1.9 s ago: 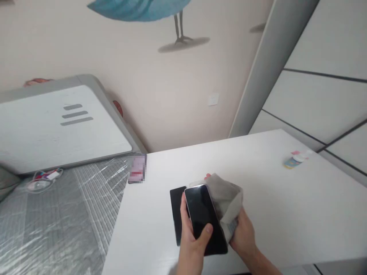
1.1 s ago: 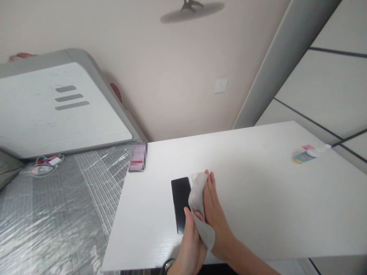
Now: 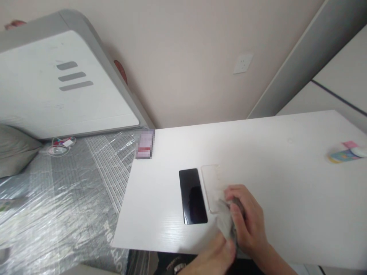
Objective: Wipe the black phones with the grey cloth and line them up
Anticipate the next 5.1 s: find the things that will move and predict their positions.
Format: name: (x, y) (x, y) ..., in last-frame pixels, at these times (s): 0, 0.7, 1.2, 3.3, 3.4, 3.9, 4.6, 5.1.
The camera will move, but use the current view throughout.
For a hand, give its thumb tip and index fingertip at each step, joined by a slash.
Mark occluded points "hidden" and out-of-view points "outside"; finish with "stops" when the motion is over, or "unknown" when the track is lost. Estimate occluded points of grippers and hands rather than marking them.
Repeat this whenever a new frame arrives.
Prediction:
lilac-backed phone with black screen: (236, 218) (222, 243) (224, 243) (209, 216) (209, 216) (211, 236) (214, 210) (224, 209)
grey cloth: (226, 222) (229, 215) (228, 208) (213, 230) (213, 231) (204, 208) (201, 214) (225, 215)
left hand: (234, 235)/(245, 216) (234, 235)/(219, 204) (234, 224)/(227, 200) unknown
right hand: (232, 199)/(223, 198) (239, 205)/(235, 219) (221, 217)/(226, 180) unknown

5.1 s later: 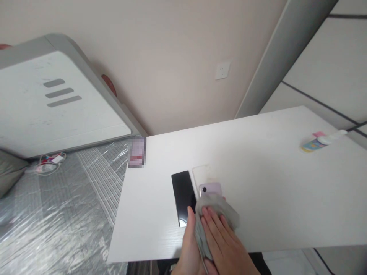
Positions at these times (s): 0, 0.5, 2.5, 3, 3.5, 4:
lilac-backed phone with black screen: (212, 206) (233, 208) (230, 216) (221, 208) (210, 227) (208, 211)
grey cloth: (215, 212) hidden (223, 226) (216, 217) (258, 194) (251, 184)
left hand: (196, 211)/(222, 209) (248, 239)/(234, 196) (207, 222)/(235, 213) (199, 210)/(227, 207) (200, 216)/(213, 210) (194, 203)/(201, 196)

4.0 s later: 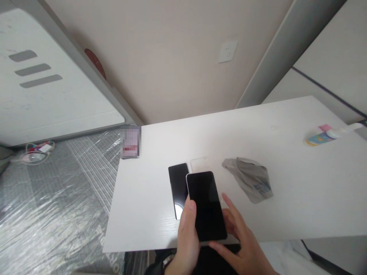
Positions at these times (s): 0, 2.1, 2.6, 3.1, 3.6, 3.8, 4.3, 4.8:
lilac-backed phone with black screen: (206, 206) (210, 191) (209, 191) (208, 188) (212, 186) (211, 187) (205, 185) (205, 188)
clear phone case: (200, 166) (200, 166) (200, 166) (200, 166) (209, 187) (210, 188) (209, 185) (206, 187)
left hand: (192, 199)/(199, 190) (197, 176)/(202, 162) (195, 177)/(202, 162) (196, 177)/(202, 161) (198, 181)/(209, 159) (200, 179)/(211, 166) (200, 177)/(202, 162) (193, 175)/(197, 161)
right hand: (212, 237)/(219, 195) (213, 203)/(215, 175) (218, 198)/(214, 175) (210, 204)/(215, 171) (204, 205)/(220, 175) (205, 202)/(218, 178) (206, 207)/(212, 176) (208, 210)/(215, 172)

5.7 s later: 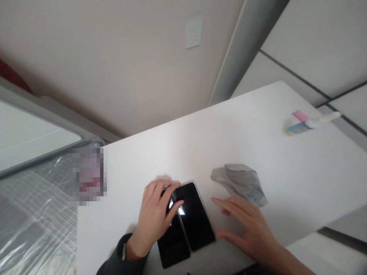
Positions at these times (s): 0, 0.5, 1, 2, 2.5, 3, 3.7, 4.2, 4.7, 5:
grey cloth: (241, 183) (244, 192) (268, 233) (237, 202) (232, 199) stops
small spray bottle: (305, 126) (305, 126) (305, 126) (305, 126) (305, 126) (311, 121) (305, 209) hidden hidden hidden
left hand: (180, 199)/(180, 184) (231, 204)/(224, 172) (270, 257)/(248, 254) (237, 223)/(227, 181) (237, 224)/(227, 180) (237, 225)/(244, 195) (149, 225)/(146, 205) (144, 224)/(146, 208) (144, 223)/(149, 211) (144, 222)/(149, 212)
right hand: (221, 226)/(216, 196) (255, 187)/(250, 187) (364, 246)/(308, 223) (246, 188)/(242, 167) (272, 178)/(267, 159) (313, 123)/(324, 115) (324, 199)/(295, 176) (256, 200)/(241, 191) (258, 200)/(243, 191) (258, 200)/(245, 193)

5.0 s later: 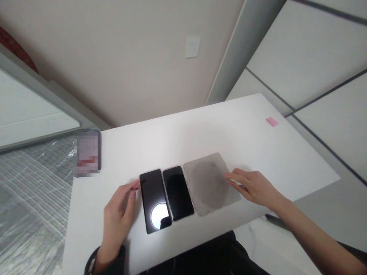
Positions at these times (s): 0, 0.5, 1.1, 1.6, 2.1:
black phone with square corners: (155, 200) (155, 200) (155, 200) (144, 195) (142, 197)
left hand: (134, 191)/(139, 186) (142, 195)/(141, 182) (144, 220)/(141, 203) (154, 200)/(130, 189) (147, 203)/(130, 182)
right hand: (229, 181)/(221, 176) (259, 133)/(262, 130) (246, 179)/(240, 173) (219, 174)/(225, 164) (225, 175)/(227, 178)

